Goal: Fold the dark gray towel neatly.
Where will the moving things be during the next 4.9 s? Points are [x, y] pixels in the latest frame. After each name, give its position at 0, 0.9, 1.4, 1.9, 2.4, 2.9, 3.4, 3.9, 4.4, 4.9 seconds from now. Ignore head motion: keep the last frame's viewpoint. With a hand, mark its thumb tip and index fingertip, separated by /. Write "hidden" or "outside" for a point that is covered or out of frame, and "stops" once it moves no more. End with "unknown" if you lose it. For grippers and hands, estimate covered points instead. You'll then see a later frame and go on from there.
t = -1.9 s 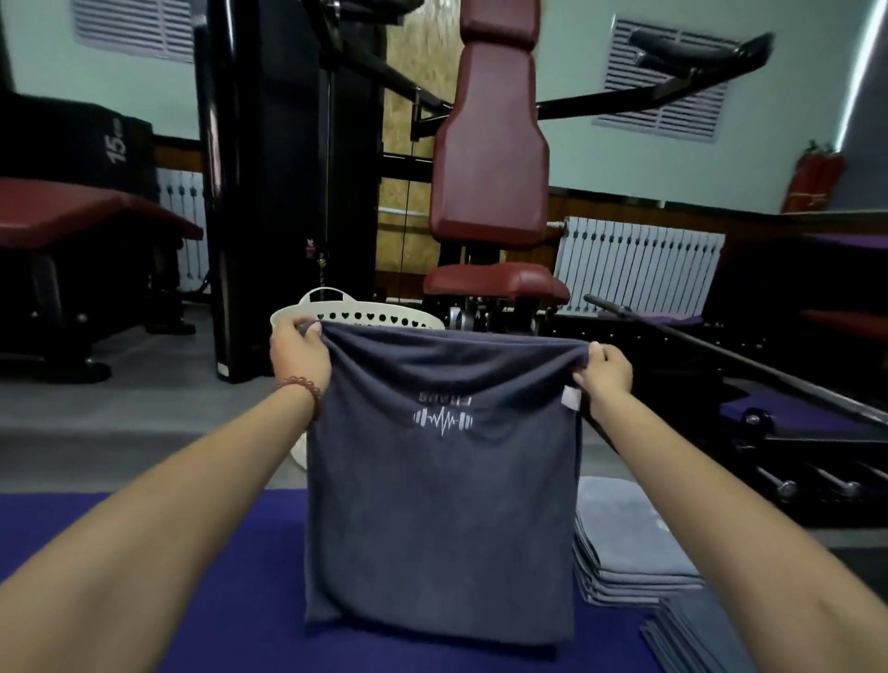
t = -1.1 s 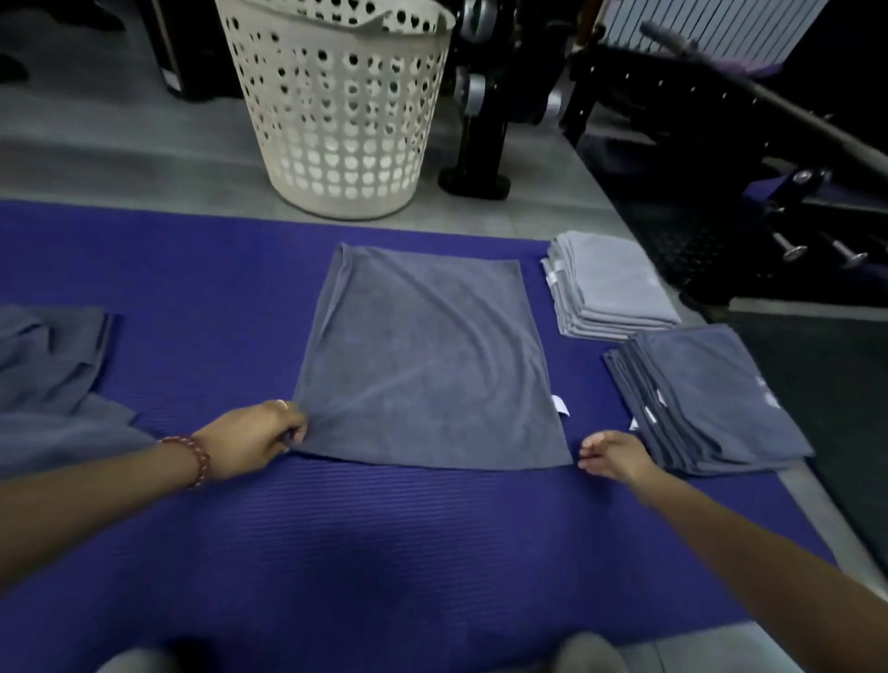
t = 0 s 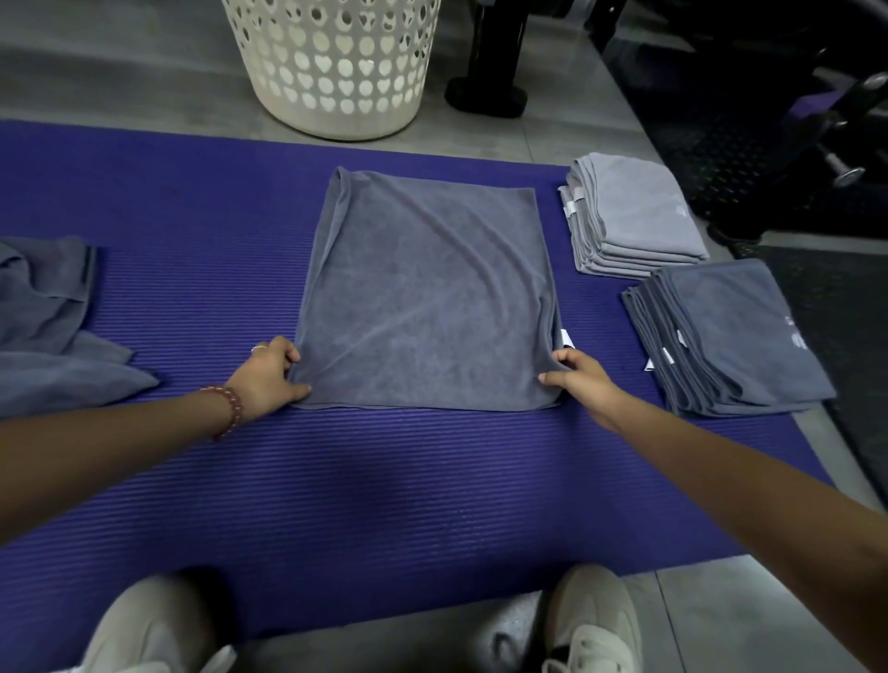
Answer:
dark gray towel with white logo: [430, 291] [436, 292] [437, 273] [435, 290] [438, 351] [444, 382] [441, 387] [440, 364] [439, 353] [435, 346]
left hand: [307, 390]/[294, 361] [306, 379]/[285, 373] [292, 329]/[306, 315] [285, 378]/[305, 382] [274, 460]/[288, 463] [314, 428]/[318, 420] [355, 331]/[343, 287] [350, 250]/[323, 231] [335, 223]/[329, 223] [322, 204]/[327, 204]
right hand: [539, 378]/[544, 367] [562, 386]/[561, 389] [599, 340]/[608, 358] [578, 385]/[582, 380] [611, 468]/[619, 471] [520, 403]/[550, 387] [484, 340]/[491, 301] [524, 256]/[546, 236] [557, 231]/[548, 232] [554, 234]/[547, 236]

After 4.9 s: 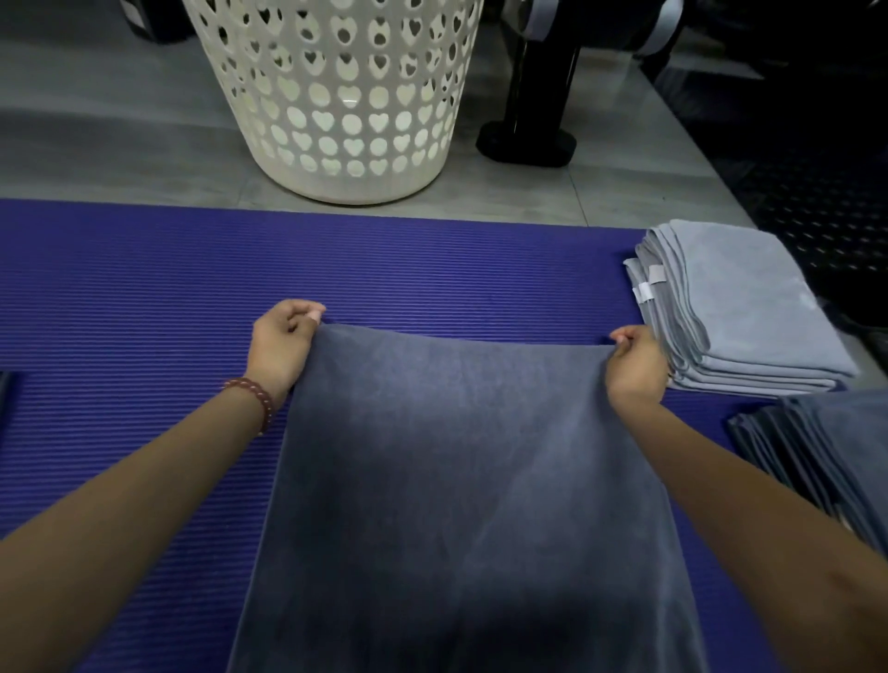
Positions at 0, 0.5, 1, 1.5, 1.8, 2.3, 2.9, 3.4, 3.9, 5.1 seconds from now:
dark gray towel with white logo: [465, 506] [469, 509] [471, 510] [462, 515] [463, 515] [464, 528] [466, 591] [472, 612] [479, 672] [476, 521]
left hand: [313, 308]/[321, 305] [337, 326]/[336, 303] [311, 309]/[333, 310] [315, 339]/[329, 337] [289, 322]/[291, 324] [404, 462]/[412, 392] outside/[414, 641] outside outside [299, 513]/[290, 515]
right hand: [629, 338]/[618, 336] [631, 350]/[627, 348] [634, 352]/[630, 348] [568, 376]/[591, 342] [560, 375]/[588, 343] [503, 470]/[489, 407] outside/[549, 632] outside/[704, 672] outside [683, 568]/[706, 588]

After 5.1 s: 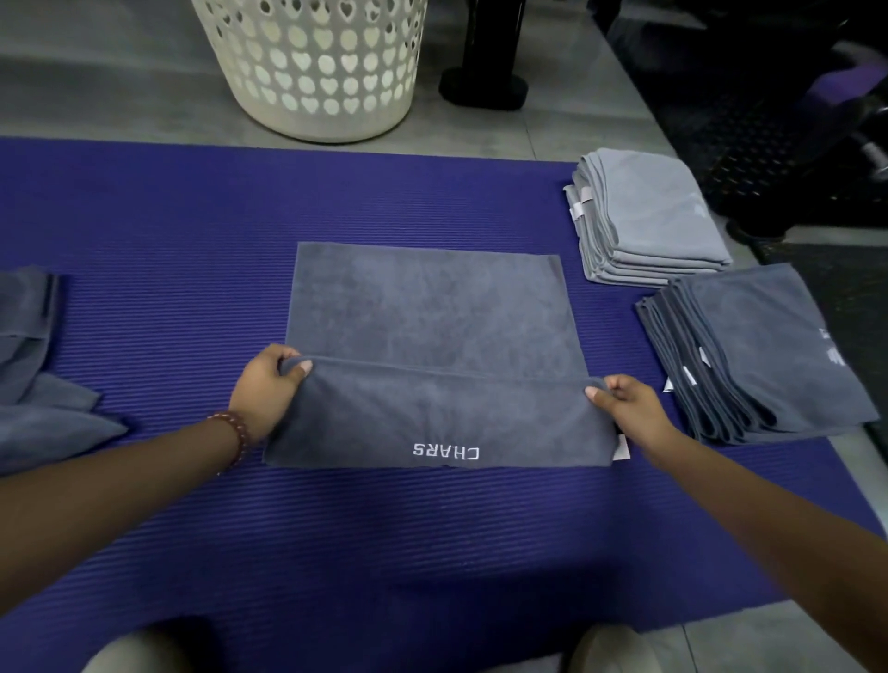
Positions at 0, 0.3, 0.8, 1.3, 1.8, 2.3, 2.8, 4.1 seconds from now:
dark gray towel with white logo: [438, 364] [438, 362] [442, 309] [435, 304] [433, 302] [431, 306] [435, 349] [345, 341]
left hand: [307, 361]/[301, 363] [309, 366]/[294, 350] [311, 240]/[309, 222] [312, 236]/[309, 223] [321, 273]/[302, 259] [312, 339]/[310, 328] [304, 407]/[291, 363] [295, 321]/[301, 323]
right hand: [588, 392]/[601, 400] [579, 385]/[584, 395] [583, 251]/[580, 258] [564, 250]/[560, 258] [569, 302]/[583, 293] [572, 347]/[563, 330] [585, 394]/[576, 359] [315, 390]/[312, 312]

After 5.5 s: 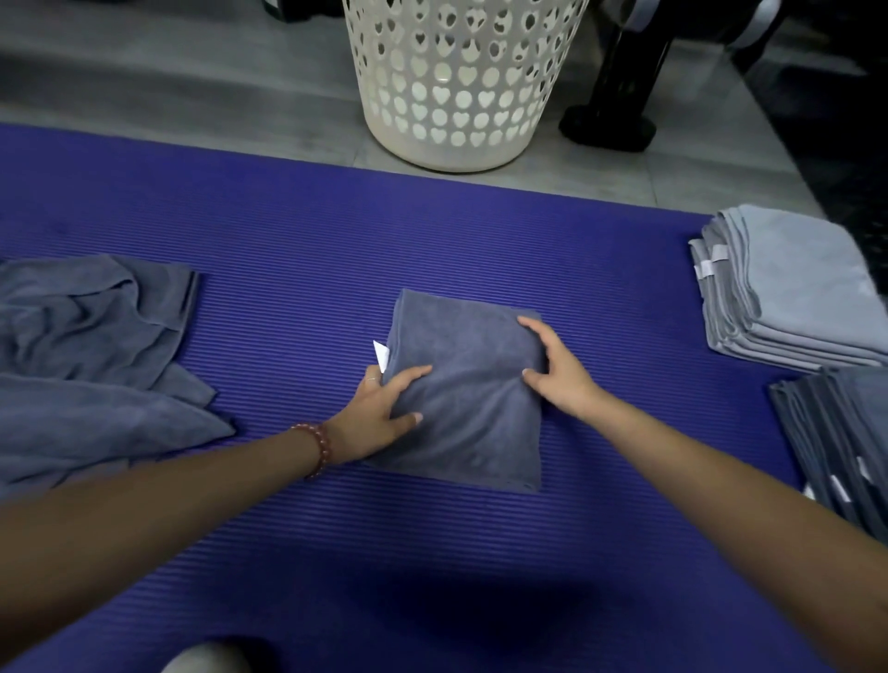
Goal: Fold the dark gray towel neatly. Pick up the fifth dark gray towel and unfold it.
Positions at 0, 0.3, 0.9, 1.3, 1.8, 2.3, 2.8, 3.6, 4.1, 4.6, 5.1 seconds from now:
dark gray towel with white logo: [461, 391] [466, 389] [596, 295] [663, 260] [655, 258] [643, 271] stops
dark gray towel with white logo: [90, 423] [90, 423] hidden hidden hidden hidden outside outside [317, 455] [495, 402] [494, 390]
left hand: [422, 411]/[431, 362] [416, 387]/[427, 349] [547, 281]/[550, 234] [618, 310]/[612, 278] [619, 285]/[631, 269] [532, 335]/[542, 312] [102, 452]/[101, 383] [211, 378]/[226, 318] [224, 451]/[226, 437] [416, 370]/[440, 318] [426, 424]/[439, 390]
right hand: [520, 374]/[516, 318] [529, 368]/[527, 320] [651, 326]/[662, 266] [687, 310]/[707, 270] [677, 331]/[681, 289] [598, 329]/[586, 299] [315, 430]/[286, 422] [214, 342]/[229, 320] [561, 307]/[554, 316] [545, 284]/[599, 195] [564, 373]/[549, 368]

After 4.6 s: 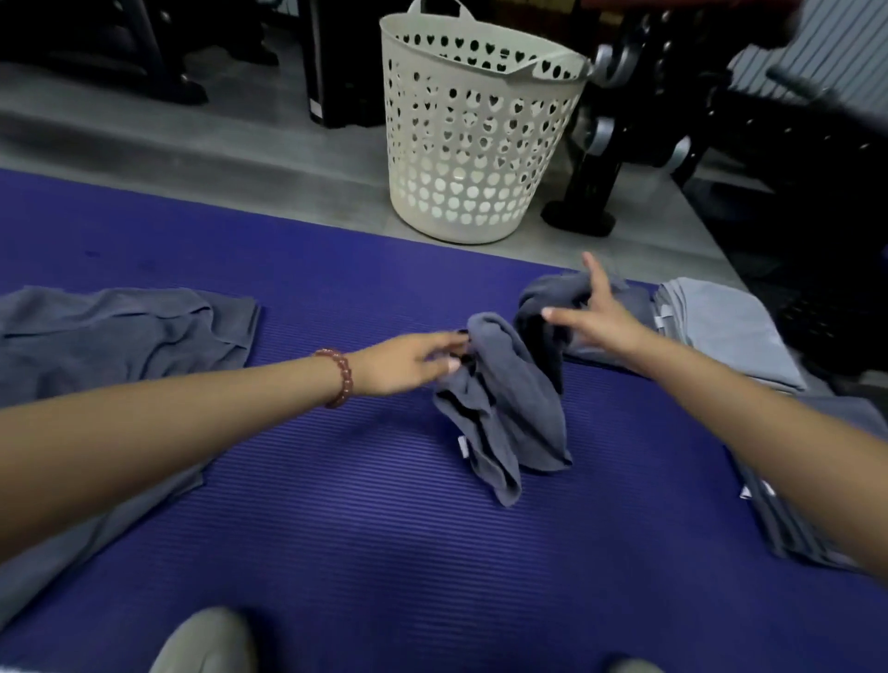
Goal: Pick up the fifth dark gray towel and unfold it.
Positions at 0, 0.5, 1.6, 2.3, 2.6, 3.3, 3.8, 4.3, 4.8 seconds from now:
dark gray towel with white logo: [511, 389] [503, 397] [463, 420] [446, 445] [469, 419] [434, 481] [437, 480] [474, 385] [463, 443]
left hand: [459, 361]/[473, 330] [450, 423]/[460, 398] [448, 382]/[457, 365] [456, 426]/[462, 422] [419, 403]/[433, 358] [386, 387]/[378, 384] [413, 368]/[407, 368] [435, 213]/[430, 183] [436, 402]/[443, 371]
right hand: [543, 310]/[576, 257] [555, 386]/[545, 380] [562, 384]/[544, 367] [554, 468]/[524, 438] [555, 383]/[566, 380] [523, 426]/[515, 420] [433, 370]/[438, 373] [534, 244]/[542, 222] [508, 419]/[518, 413]

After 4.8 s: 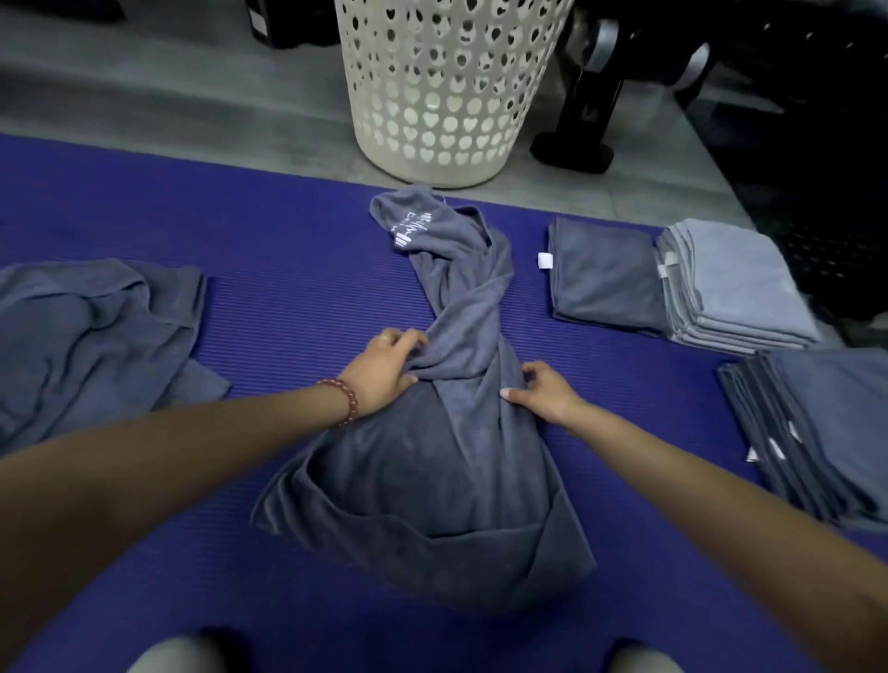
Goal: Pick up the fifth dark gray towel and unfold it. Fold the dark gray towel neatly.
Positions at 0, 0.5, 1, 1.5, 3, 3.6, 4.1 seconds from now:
dark gray towel with white logo: [447, 423] [439, 398] [446, 405] [446, 421] [445, 425] [451, 412] [449, 401]
left hand: [415, 379]/[421, 343] [331, 350]/[336, 333] [302, 467]/[285, 483] [283, 495]/[281, 492] [341, 464]/[345, 404] [402, 309]/[397, 312] [363, 310]/[360, 279]
right hand: [496, 393]/[507, 384] [567, 377]/[586, 381] [566, 506]/[589, 474] [633, 513]/[615, 489] [543, 432]/[548, 434] [535, 328]/[533, 335] [545, 330]/[550, 326]

